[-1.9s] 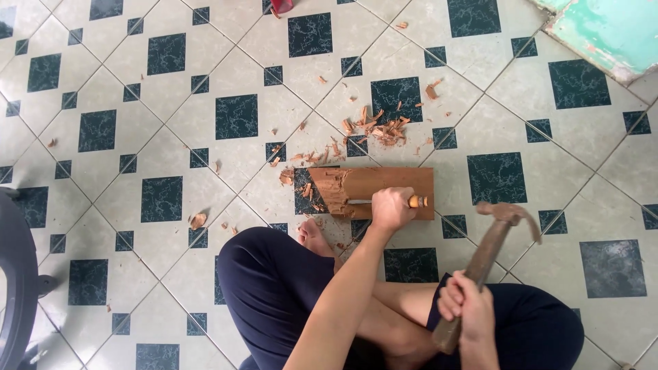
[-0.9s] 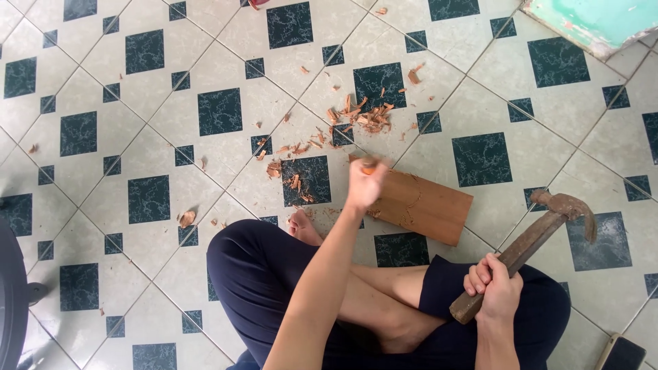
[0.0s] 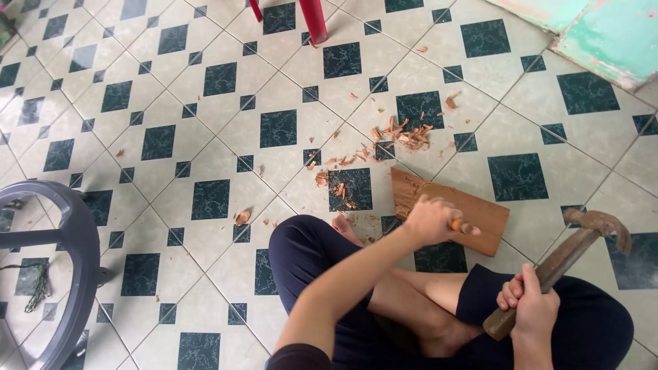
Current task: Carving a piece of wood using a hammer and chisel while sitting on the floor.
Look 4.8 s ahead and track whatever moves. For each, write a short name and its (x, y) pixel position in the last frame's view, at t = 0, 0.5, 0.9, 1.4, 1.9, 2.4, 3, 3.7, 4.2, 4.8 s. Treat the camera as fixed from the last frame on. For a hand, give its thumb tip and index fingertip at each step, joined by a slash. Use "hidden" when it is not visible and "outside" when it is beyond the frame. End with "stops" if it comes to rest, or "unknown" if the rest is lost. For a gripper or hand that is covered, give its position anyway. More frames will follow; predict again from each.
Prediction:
claw hammer: (557, 263) (536, 260) (536, 252) (538, 260) (545, 260) (512, 282) (504, 284) (514, 284) (491, 283) (528, 289)
chisel with orange wooden handle: (437, 217) (432, 218) (435, 212) (440, 214) (449, 220) (446, 219) (438, 219) (432, 217) (430, 212) (424, 214)
left hand: (474, 235)/(449, 227) (472, 230)/(450, 218) (484, 217)/(459, 215) (479, 209)/(462, 217) (486, 226)/(469, 223) (479, 219)/(465, 224) (463, 225)/(458, 222) (455, 225)/(451, 223) (455, 220)/(449, 219) (448, 222)/(442, 220)
right hand: (529, 266)/(522, 278) (512, 261)/(503, 274) (506, 258)/(502, 267) (514, 264)/(508, 273) (513, 267)/(505, 277) (489, 294)/(482, 304) (481, 300)/(479, 307) (485, 297)/(483, 304) (474, 296)/(461, 300) (487, 298)/(492, 301)

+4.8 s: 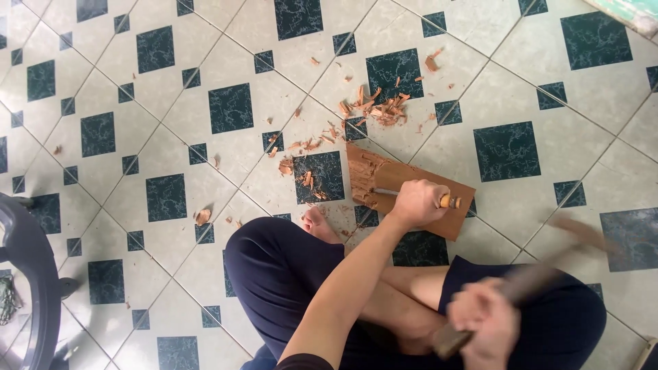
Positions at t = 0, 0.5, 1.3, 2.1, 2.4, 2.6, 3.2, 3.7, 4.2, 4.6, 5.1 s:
claw hammer: (528, 281) (525, 273) (502, 276) (494, 182) (500, 183) (497, 182) (503, 181) (506, 184) (496, 180) stops
chisel with orange wooden handle: (416, 196) (411, 194) (408, 192) (419, 203) (376, 182) (377, 184) (355, 192) (363, 190) (370, 192) (344, 179) (350, 181)
carved wooden board: (408, 191) (408, 191) (408, 191) (409, 197) (412, 198) (410, 198) (412, 200) (416, 195) (429, 191) stops
left hand: (442, 204)/(436, 203) (434, 202)/(430, 202) (433, 199)/(429, 200) (448, 215)/(439, 211) (402, 174)/(383, 189) (409, 171)/(385, 190) (379, 198)/(371, 194) (389, 198)/(380, 192) (400, 193)/(388, 192) (370, 170)/(362, 173) (377, 182)/(375, 172)
right hand: (483, 289)/(489, 293) (492, 291)/(490, 294) (466, 289)/(464, 289) (472, 184)/(467, 201) (477, 185)/(470, 205) (474, 185)/(467, 203) (477, 186)/(472, 199) (484, 184)/(477, 203) (472, 184)/(466, 200) stops

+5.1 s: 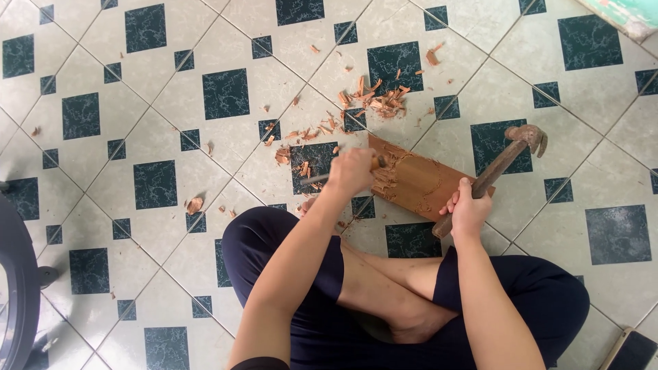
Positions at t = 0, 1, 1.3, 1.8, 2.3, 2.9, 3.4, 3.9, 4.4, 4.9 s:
claw hammer: (489, 176) (520, 202) (520, 198) (516, 196) (525, 198) (523, 199) (525, 200) (525, 201) (538, 234) (498, 268)
chisel with orange wooden handle: (344, 172) (355, 184) (354, 183) (435, 219) (434, 217) (419, 197) (432, 217) (431, 216) (431, 195) (432, 193)
left hand: (371, 174)/(370, 164) (383, 186)/(368, 176) (380, 191)/(370, 183) (458, 241)/(453, 234) (457, 242)/(450, 236) (445, 214)/(437, 213) (455, 239)/(446, 234) (452, 238)/(443, 235) (455, 207)/(454, 205) (460, 201)/(452, 201)
right hand: (467, 178)/(463, 189) (500, 196)/(495, 207) (504, 192)/(495, 203) (498, 193)/(489, 205) (504, 193)/(495, 205) (501, 194)/(492, 204) (504, 194)/(495, 205) (503, 196)/(493, 206) (511, 241)/(500, 254) (474, 288)/(470, 289)

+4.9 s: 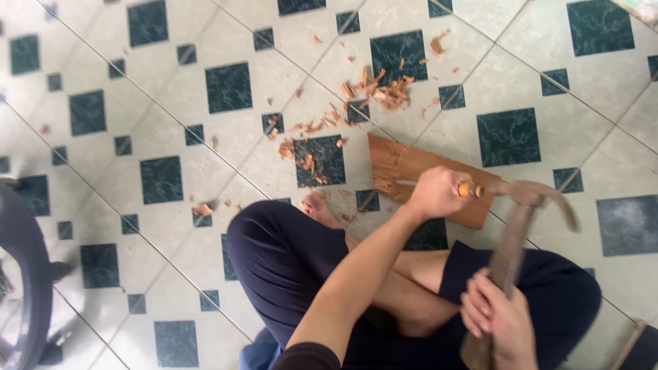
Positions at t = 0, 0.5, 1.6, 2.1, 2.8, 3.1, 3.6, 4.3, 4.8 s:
claw hammer: (507, 262) (564, 286) (518, 272) (488, 264) (455, 262) (524, 271) (506, 255) (519, 226) (473, 177)
chisel with orange wooden handle: (438, 187) (437, 186) (420, 188) (414, 186) (409, 185) (402, 181) (397, 177) (424, 192) (398, 186)
left hand: (467, 195)/(458, 195) (467, 193)/(454, 194) (443, 197)/(437, 196) (438, 194)/(434, 192) (427, 198)/(425, 195) (430, 191)/(421, 190) (421, 186)/(416, 184) (449, 205)/(443, 202) (428, 196)/(413, 196)
right hand: (482, 282)/(478, 284) (517, 292)/(520, 299) (489, 288)/(489, 289) (464, 275)/(465, 282) (438, 267)/(436, 269) (488, 273)/(494, 276) (479, 269)/(479, 268) (494, 230)/(490, 249) (457, 180)/(448, 204)

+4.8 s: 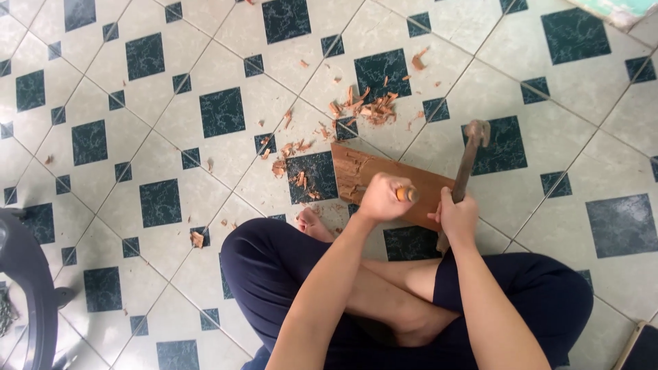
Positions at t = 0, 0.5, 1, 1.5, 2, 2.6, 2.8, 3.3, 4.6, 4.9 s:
claw hammer: (462, 180) (459, 178) (461, 180) (464, 181) (464, 179) (479, 203) (528, 245) (454, 248) (445, 240) (426, 248)
chisel with orange wooden handle: (387, 193) (365, 181) (396, 199) (394, 197) (398, 197) (398, 190) (393, 184) (389, 185) (364, 184) (361, 186)
carved wooden board: (394, 187) (387, 187) (388, 186) (390, 184) (390, 185) (347, 184) stops
left hand: (416, 201)/(402, 202) (394, 169)/(379, 189) (421, 210)/(411, 208) (421, 204)/(411, 203) (428, 202)/(419, 201) (425, 189)/(418, 190) (417, 182)/(416, 182) (413, 183)/(410, 183) (386, 184)/(383, 183) (384, 185)/(377, 185)
right hand: (447, 184)/(439, 208) (446, 183)/(439, 202) (446, 185)/(437, 207) (449, 187)/(441, 209) (448, 185)/(441, 208) (459, 209)/(458, 237) (501, 262)/(498, 272) (437, 258)/(438, 267) (434, 260)/(429, 256) (414, 259)/(410, 261)

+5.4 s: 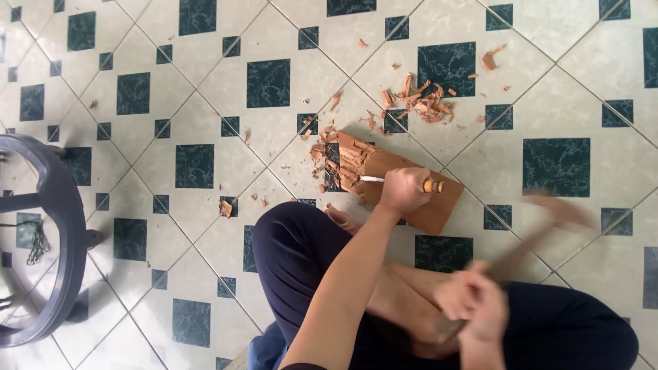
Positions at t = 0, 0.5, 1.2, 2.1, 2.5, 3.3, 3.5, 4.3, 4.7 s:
claw hammer: (508, 263) (530, 253) (501, 254) (615, 256) (596, 281) (587, 284) (593, 282) (587, 281) (580, 280)
chisel with orange wooden handle: (402, 183) (394, 182) (389, 180) (456, 222) (454, 229) (410, 169) (400, 205) (432, 189) (424, 152)
carved wooden board: (398, 183) (398, 183) (398, 183) (448, 213) (450, 220) (450, 220) (449, 213) (478, 170) (490, 177)
left hand: (430, 186)/(422, 185) (421, 184)/(413, 184) (417, 182)/(409, 181) (486, 244)/(477, 239) (484, 256)/(472, 245) (448, 185)/(450, 178) (405, 225)/(450, 202) (460, 191)/(463, 156) (457, 133)/(443, 152)
right hand: (472, 277)/(476, 282) (493, 270)/(495, 269) (468, 264)/(468, 263) (568, 265)/(562, 272) (560, 282)/(554, 291) (560, 283)/(554, 290) (561, 279)/(555, 284) (554, 283)/(547, 288) (549, 278)/(542, 287)

